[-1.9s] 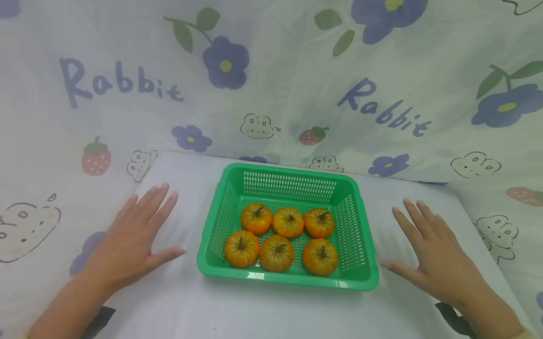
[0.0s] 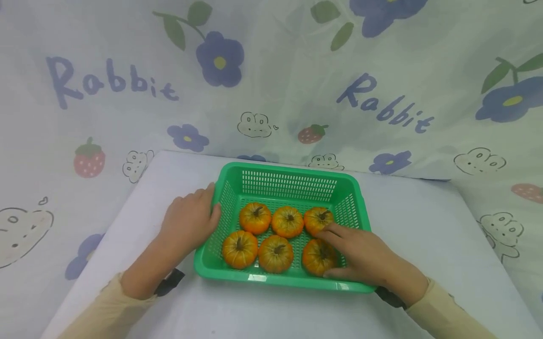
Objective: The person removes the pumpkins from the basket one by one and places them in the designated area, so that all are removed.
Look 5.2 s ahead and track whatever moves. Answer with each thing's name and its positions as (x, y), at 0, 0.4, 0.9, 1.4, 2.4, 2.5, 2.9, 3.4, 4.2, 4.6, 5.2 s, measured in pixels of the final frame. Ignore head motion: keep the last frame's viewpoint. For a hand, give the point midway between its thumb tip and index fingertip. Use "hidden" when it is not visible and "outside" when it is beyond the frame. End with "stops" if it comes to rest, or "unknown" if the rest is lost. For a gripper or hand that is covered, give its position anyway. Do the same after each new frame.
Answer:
small orange pumpkin: (319, 257) (319, 257) (319, 257) (319, 256) (317, 255) (317, 254) (315, 251) (316, 248) (320, 245) (343, 237) (370, 228)
left hand: (207, 195) (206, 198) (205, 206) (207, 208) stops
right hand: (314, 259) (315, 260) (316, 260) (316, 260) (314, 255) (313, 253) (313, 251) (314, 248) (320, 245) (344, 239) (373, 230)

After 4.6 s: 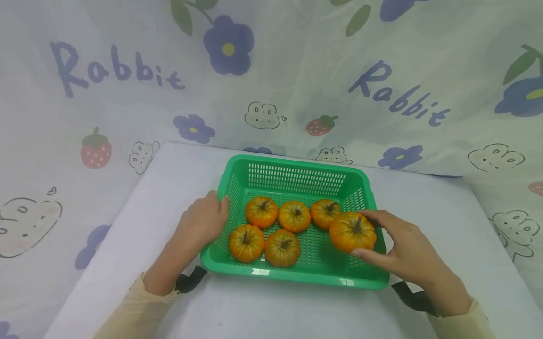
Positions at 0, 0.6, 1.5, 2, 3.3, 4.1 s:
small orange pumpkin: (352, 234) (380, 225) (400, 216) (394, 214) (382, 212) (381, 211)
right hand: (354, 235) (383, 227) (406, 218) (400, 215) (387, 215) (388, 216)

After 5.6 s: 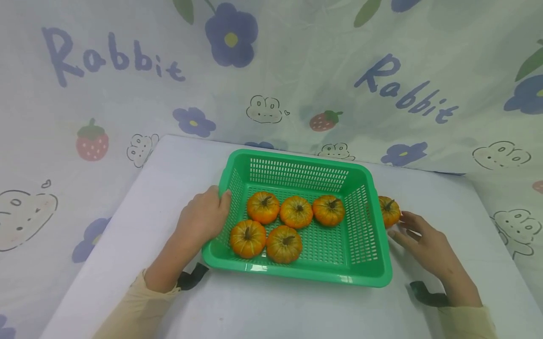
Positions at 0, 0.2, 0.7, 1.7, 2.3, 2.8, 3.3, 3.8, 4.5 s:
right hand: (394, 223) (395, 224) (398, 225) (350, 217) (334, 213) (332, 212) stops

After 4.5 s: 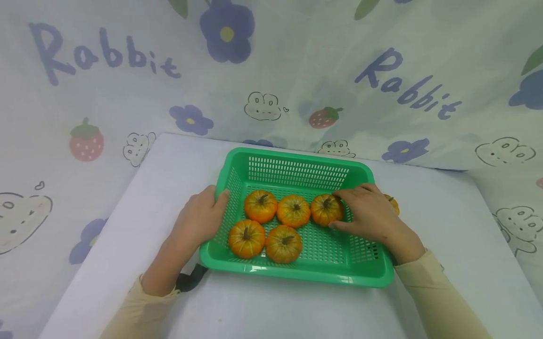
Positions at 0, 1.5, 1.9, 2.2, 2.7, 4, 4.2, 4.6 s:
small orange pumpkin: (327, 210) (326, 204) (327, 202) (328, 199) (332, 192) (413, 199) (423, 202) (428, 203)
right hand: (329, 211) (328, 205) (330, 201) (331, 199) (336, 193) (422, 199) (432, 202) (435, 205)

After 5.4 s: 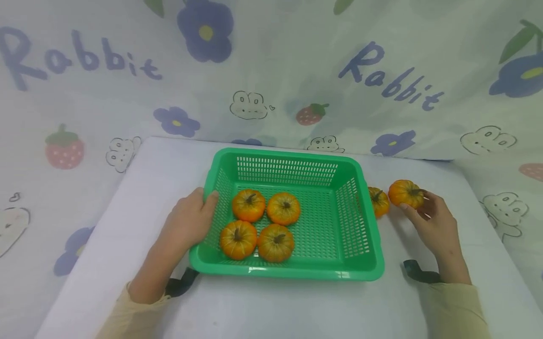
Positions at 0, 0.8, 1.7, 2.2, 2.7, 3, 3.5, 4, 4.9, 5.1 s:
small orange pumpkin: (406, 195) (402, 202) stops
right hand: (414, 199) (408, 204) (404, 207) (404, 207) (405, 206) (406, 205) (417, 196) (401, 201) (291, 211) (276, 205)

